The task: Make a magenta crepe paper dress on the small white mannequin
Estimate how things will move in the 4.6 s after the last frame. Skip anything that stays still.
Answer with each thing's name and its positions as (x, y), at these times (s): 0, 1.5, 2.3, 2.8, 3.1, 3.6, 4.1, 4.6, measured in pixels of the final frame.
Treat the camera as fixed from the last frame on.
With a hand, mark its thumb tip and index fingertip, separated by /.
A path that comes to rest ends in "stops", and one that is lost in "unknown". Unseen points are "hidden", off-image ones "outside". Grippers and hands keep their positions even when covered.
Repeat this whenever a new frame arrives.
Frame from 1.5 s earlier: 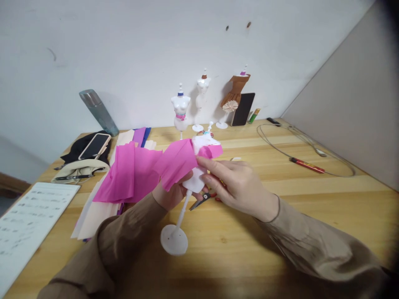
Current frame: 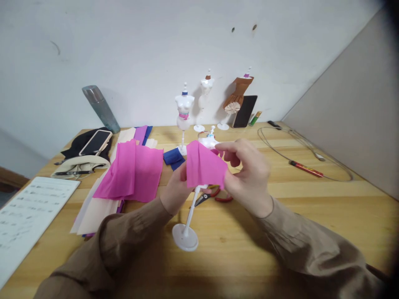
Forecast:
small white mannequin: (203, 169) (191, 169) (172, 156) (165, 157) (161, 171) (159, 159) (156, 153) (167, 159)
magenta crepe paper piece: (204, 166) (214, 159) (208, 162) (193, 165) (188, 184) (182, 176) (175, 161) (182, 171)
red and yellow scissors: (209, 195) (209, 195) (209, 195) (209, 195) (209, 195) (204, 197) (227, 182) (217, 186)
left hand: (211, 173)/(208, 162) (198, 158)/(197, 169) (179, 152)/(176, 158) (172, 158)/(169, 159) (173, 169)/(166, 178) (168, 164)/(169, 159) (161, 155)/(159, 150) (167, 164)/(165, 161)
right hand: (219, 159)/(212, 156) (233, 160)/(232, 166) (232, 176)/(225, 152) (215, 188)/(209, 185) (225, 194)/(216, 196) (215, 196)/(210, 192) (243, 192)/(222, 182) (222, 198)/(204, 181)

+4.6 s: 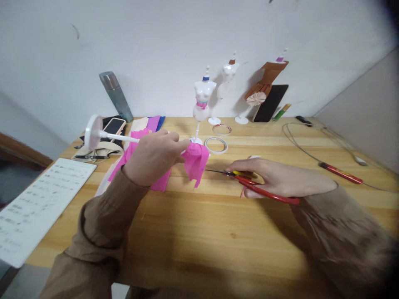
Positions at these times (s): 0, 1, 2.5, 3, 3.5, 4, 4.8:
small white mannequin: (181, 149) (185, 159) (186, 162) (185, 162) (184, 167) (201, 180) (199, 181)
magenta crepe paper piece: (196, 162) (196, 174) (196, 178) (196, 177) (210, 186) (221, 184) (216, 172)
red and yellow scissors: (243, 179) (234, 184) (235, 185) (236, 185) (259, 170) (260, 165) (272, 158)
left hand: (181, 154)/(179, 150) (182, 160)/(178, 163) (184, 163)/(181, 165) (183, 164)/(181, 164) (192, 168)/(191, 165) (201, 177)/(204, 172) (215, 161)/(211, 162)
right hand: (238, 193)/(218, 174) (229, 197)/(211, 183) (232, 199)/(222, 193) (235, 200)/(225, 194) (252, 179)/(237, 169) (244, 174)/(233, 163) (254, 168)/(244, 159)

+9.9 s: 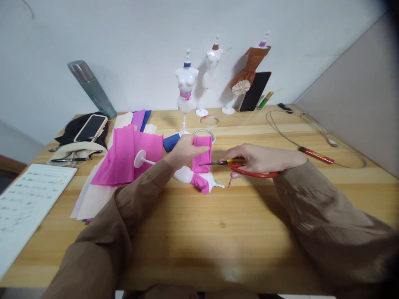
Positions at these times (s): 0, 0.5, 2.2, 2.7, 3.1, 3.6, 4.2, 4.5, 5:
left hand: (211, 149)/(206, 151) (210, 149)/(207, 152) (209, 147)/(207, 150) (204, 148)/(194, 151) stops

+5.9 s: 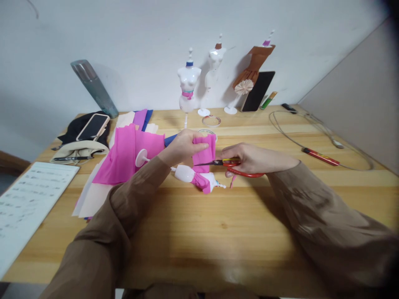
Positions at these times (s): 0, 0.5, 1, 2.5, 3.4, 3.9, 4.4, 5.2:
small white mannequin: (190, 175) (190, 175) (190, 175) (196, 169) (197, 145) (197, 130) (202, 133) (215, 137)
magenta crepe paper piece: (202, 168) (202, 168) (202, 168) (207, 171) (207, 135) (207, 112) (214, 113) (224, 117)
left hand: (206, 146)/(196, 150) (206, 146)/(197, 150) (206, 146)/(199, 151) (184, 175)/(188, 168) unknown

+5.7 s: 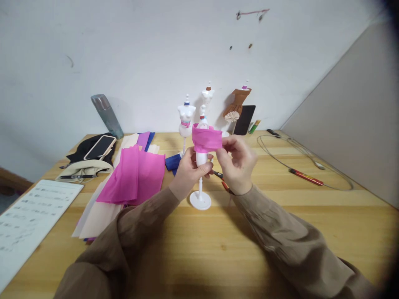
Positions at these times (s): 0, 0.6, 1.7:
magenta crepe paper piece: (206, 139) (206, 139) (200, 145)
left hand: (217, 162)/(205, 153) (217, 164)/(208, 156) (204, 154)/(208, 163)
right hand: (218, 148)/(217, 148) (215, 144)/(217, 151) (204, 152)/(205, 157)

